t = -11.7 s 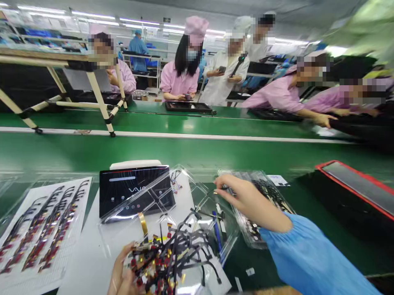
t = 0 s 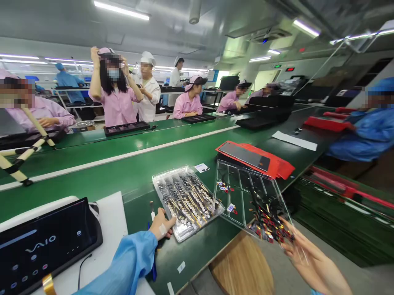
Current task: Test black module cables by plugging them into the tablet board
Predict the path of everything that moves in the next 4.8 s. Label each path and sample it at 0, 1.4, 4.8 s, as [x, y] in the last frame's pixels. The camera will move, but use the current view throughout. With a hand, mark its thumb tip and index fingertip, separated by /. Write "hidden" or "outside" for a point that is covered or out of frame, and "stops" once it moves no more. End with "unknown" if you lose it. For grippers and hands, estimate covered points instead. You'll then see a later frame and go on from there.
clear plastic tray of tangled black and red cables: hidden [219, 189] [78, 216]
clear tray of black and gold cables in rows: [187, 201] [177, 215] [122, 224]
left hand: [175, 216]/[167, 211] [156, 221]/[152, 226] outside

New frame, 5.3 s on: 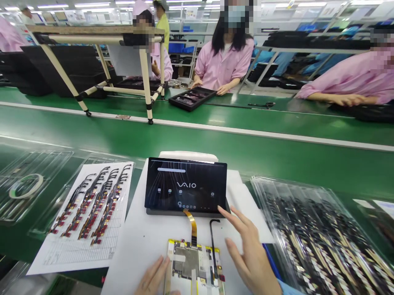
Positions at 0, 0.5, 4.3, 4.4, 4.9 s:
white foam block: [249, 209] [251, 211] hidden hidden [219, 283]
right hand: [227, 236]/[222, 212] [250, 235]/[249, 219] [254, 189]/[253, 184] stops

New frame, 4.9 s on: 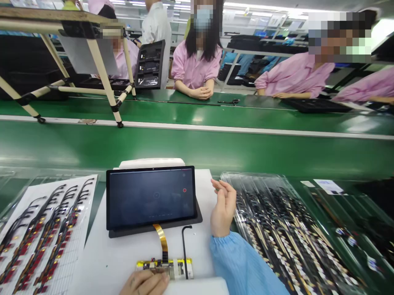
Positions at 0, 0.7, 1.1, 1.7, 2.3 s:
right hand: [221, 189]/[219, 183] [218, 191]/[216, 182] [198, 199]/[199, 181] [203, 200]/[203, 184] [193, 228]/[189, 229]

